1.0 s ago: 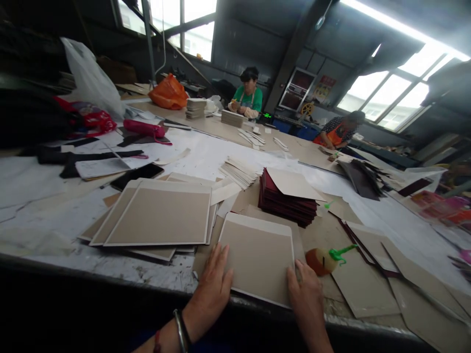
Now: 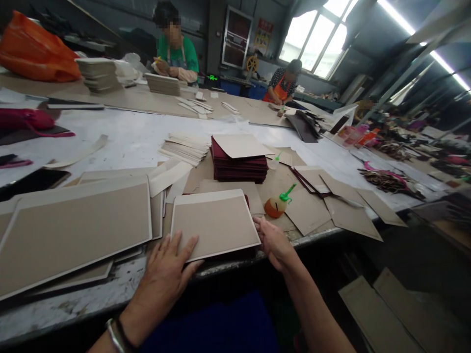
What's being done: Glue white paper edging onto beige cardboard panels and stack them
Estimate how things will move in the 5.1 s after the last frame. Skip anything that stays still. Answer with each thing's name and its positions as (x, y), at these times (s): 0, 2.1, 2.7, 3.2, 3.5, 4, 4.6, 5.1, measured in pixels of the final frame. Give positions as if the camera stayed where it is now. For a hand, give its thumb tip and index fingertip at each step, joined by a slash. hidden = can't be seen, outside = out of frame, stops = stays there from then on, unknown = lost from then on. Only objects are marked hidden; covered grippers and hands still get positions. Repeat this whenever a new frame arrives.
beige panel with white edging: (213, 225) (74, 219) stops
beige cardboard panel: (307, 212) (311, 207) (287, 203) (254, 198) (200, 207) (208, 226) (210, 226) (212, 226)
right hand: (259, 217)/(247, 219) (312, 226)/(308, 228) unknown

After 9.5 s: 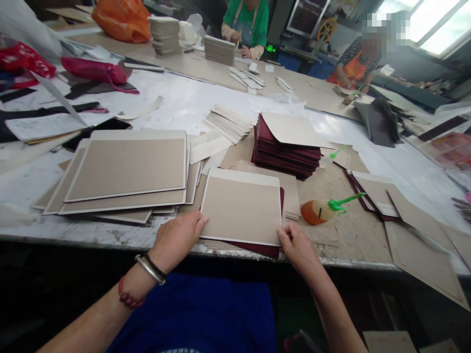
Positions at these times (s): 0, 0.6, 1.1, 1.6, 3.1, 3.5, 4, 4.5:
beige cardboard panel: (241, 210) (241, 211) (240, 211) (241, 208) (241, 205) (236, 209) (174, 206) (106, 160)
white backing sheet: (241, 206) (241, 206) (241, 206) (241, 206) (241, 202) (238, 206) (175, 201) (106, 156)
maroon sheet with white back: (261, 249) (261, 249) (261, 249) (261, 249) (261, 249) (261, 249) (261, 249) (236, 212)
left hand: (205, 219)/(198, 226) (203, 219)/(199, 222) (201, 224)/(231, 219) (205, 224)/(229, 215) (207, 200)/(200, 184) (204, 201)/(207, 193) unknown
right hand: (280, 230)/(285, 238) (282, 230)/(286, 238) (283, 230)/(287, 238) (238, 208)/(244, 187) (286, 215)/(281, 205) (287, 224)/(280, 211) (245, 210)/(239, 214) (263, 237)/(276, 234)

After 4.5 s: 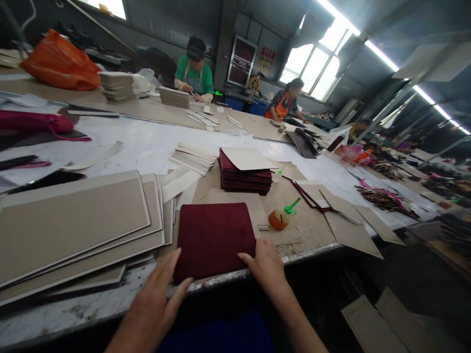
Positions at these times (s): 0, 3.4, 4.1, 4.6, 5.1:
beige cardboard panel: (352, 233) (357, 232) (302, 232) (230, 231) (218, 230)
right hand: (243, 254)/(253, 247) (365, 252)/(356, 249) unknown

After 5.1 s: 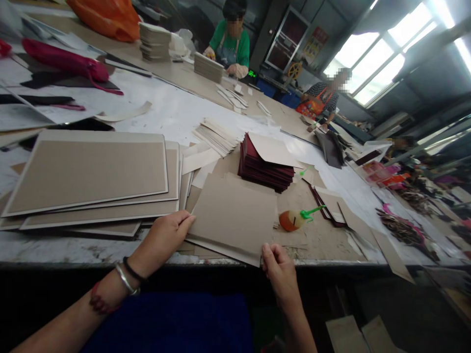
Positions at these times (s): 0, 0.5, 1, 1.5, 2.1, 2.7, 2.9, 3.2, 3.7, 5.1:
beige cardboard panel: (234, 216) (228, 223) (228, 224) (229, 224) (229, 224) (228, 223) (229, 223) stops
left hand: (195, 217)/(191, 230) (192, 221)/(189, 226) (189, 224)/(186, 227) (191, 224)/(186, 227) (191, 236)/(191, 225) (195, 238)/(191, 226) (196, 238)/(191, 226) (195, 238)/(191, 226) (191, 235)/(191, 227) (189, 232)/(192, 227)
right hand: (263, 244)/(266, 261) (256, 252)/(262, 268) (255, 252)/(258, 266) (258, 252)/(261, 266) (257, 253)/(261, 267) (257, 254)/(257, 265) (256, 253)/(256, 264) (257, 254)/(256, 263) (256, 254)/(256, 264) (262, 238)/(265, 246)

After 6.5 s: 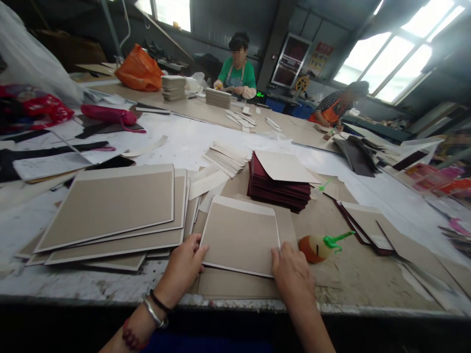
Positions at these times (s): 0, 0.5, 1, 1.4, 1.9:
right hand: (275, 249)/(278, 251) (228, 238)/(236, 217) (220, 234)/(225, 213) (243, 228)/(249, 210) (285, 244)/(283, 237)

